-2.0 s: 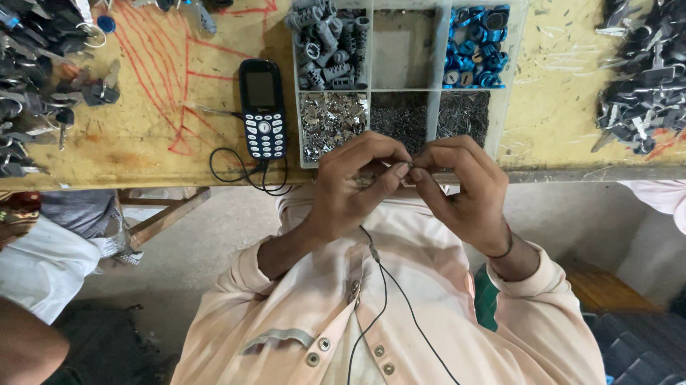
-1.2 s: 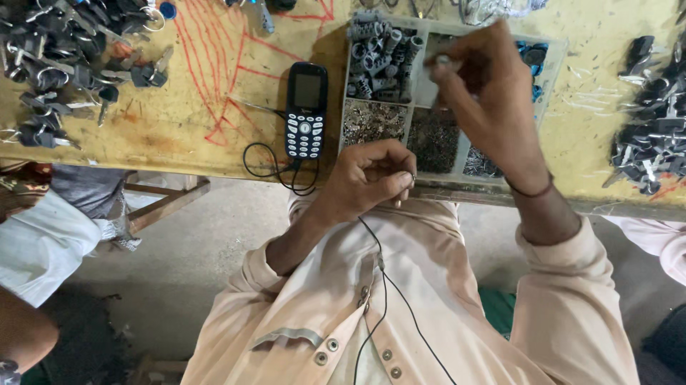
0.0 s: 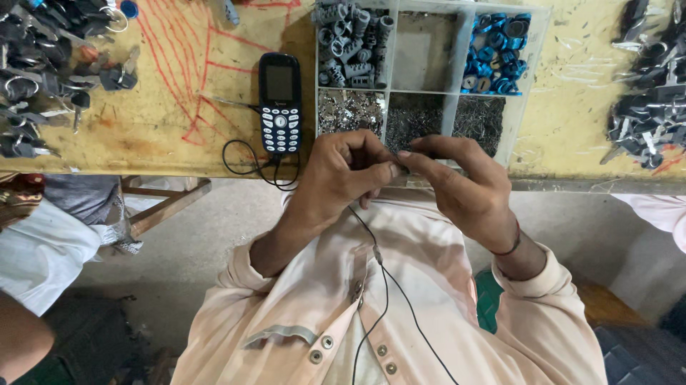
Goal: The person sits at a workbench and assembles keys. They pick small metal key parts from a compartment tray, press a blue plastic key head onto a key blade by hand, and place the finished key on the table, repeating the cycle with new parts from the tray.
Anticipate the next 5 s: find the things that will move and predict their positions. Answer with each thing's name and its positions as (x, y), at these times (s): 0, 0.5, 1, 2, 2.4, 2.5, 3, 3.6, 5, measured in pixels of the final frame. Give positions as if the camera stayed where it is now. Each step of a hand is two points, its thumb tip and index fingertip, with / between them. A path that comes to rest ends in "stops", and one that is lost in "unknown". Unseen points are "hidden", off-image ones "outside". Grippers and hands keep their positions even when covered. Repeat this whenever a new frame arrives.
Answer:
gray slotted lock cylinder: (401, 168) (409, 166) hidden hidden (397, 161) (396, 160) (403, 157) hidden (577, 59)
round blue lock cap: hidden hidden (507, 72) (439, 137) (411, 164) (410, 163) (416, 157) (413, 166) (573, 72)
pair of black-headed keys: hidden hidden hidden hidden (641, 29) (630, 21) (458, 145) (434, 167) (564, 98)
left hand: (395, 169)/(387, 168) (403, 176)/(406, 160) (408, 181)/(416, 172) (408, 201)/(420, 179) (405, 172)/(407, 153) (407, 172)/(408, 153) (399, 163)/(415, 141) (398, 178)/(403, 160) (362, 148)/(367, 137)
right hand: (432, 167)/(410, 154) (452, 115)/(454, 100) (506, 83)/(507, 68) (403, 197)/(408, 159) (635, 18)/(640, 25) (667, 2)/(652, 18) (475, 142)/(466, 123) (440, 178)/(432, 150) (423, 144)/(423, 137)

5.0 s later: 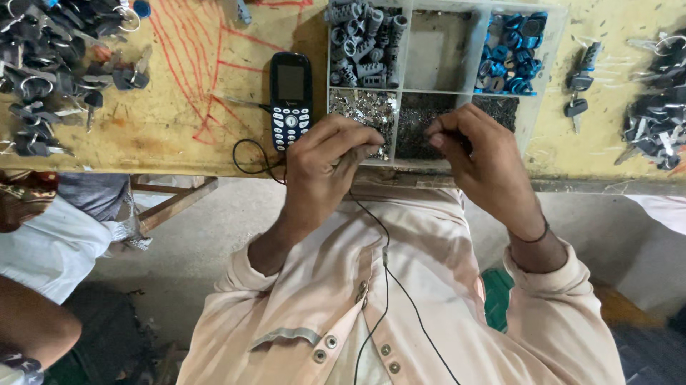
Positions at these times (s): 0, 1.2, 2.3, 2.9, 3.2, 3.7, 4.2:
tiny metal lock shutter: (381, 150) (418, 167) (428, 174) (416, 192) (419, 202) (406, 191) (425, 192)
left hand: (371, 147)/(377, 136) (410, 164)/(414, 158) (418, 174)/(421, 165) (412, 195)/(417, 190) (411, 205)/(415, 196) (396, 190)/(399, 185) (414, 195)/(417, 188)
right hand: (433, 143)/(433, 136) (437, 156)/(435, 142) (434, 184)/(439, 176) (424, 203)/(428, 195) (422, 209)/(426, 202) (489, 80)/(489, 70) (351, 60)/(322, 4)

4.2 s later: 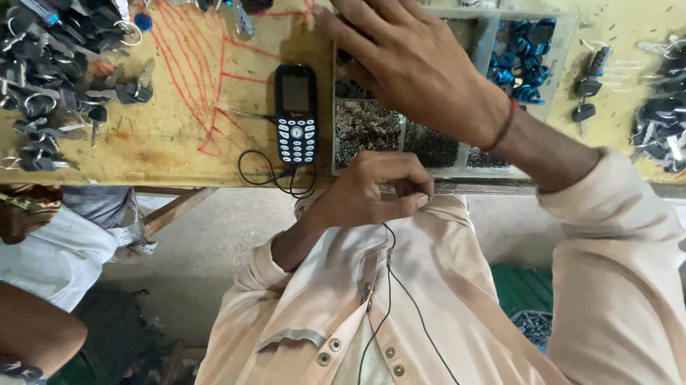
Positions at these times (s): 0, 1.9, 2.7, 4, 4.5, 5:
gray slotted lock cylinder: hidden hidden (433, 155) (433, 191) (431, 178) (429, 176)
tiny metal lock shutter: (430, 197) (438, 194) (404, 175) hidden hidden hidden
left hand: (418, 200)/(422, 193) (427, 198)/(432, 187) (401, 174)/(406, 171) (423, 192)/(428, 177) (420, 177)/(422, 164) (418, 176)/(417, 163)

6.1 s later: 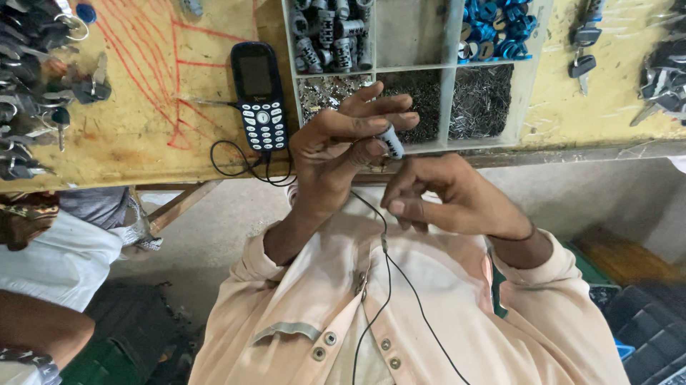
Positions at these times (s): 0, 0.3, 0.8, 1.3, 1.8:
gray slotted lock cylinder: (391, 141) (401, 152) (409, 163) (418, 159) hidden
round blue lock cap: (429, 175) (434, 171) (442, 165) (425, 163) hidden
left hand: (382, 144)/(377, 130) (391, 152)/(392, 139) (405, 174)/(408, 163) (414, 173)/(408, 170) (417, 184)/(420, 158)
right hand: (405, 210)/(399, 204) (524, 171)/(522, 151) (455, 175)/(448, 153) (440, 163)/(443, 157) (415, 171)/(435, 144)

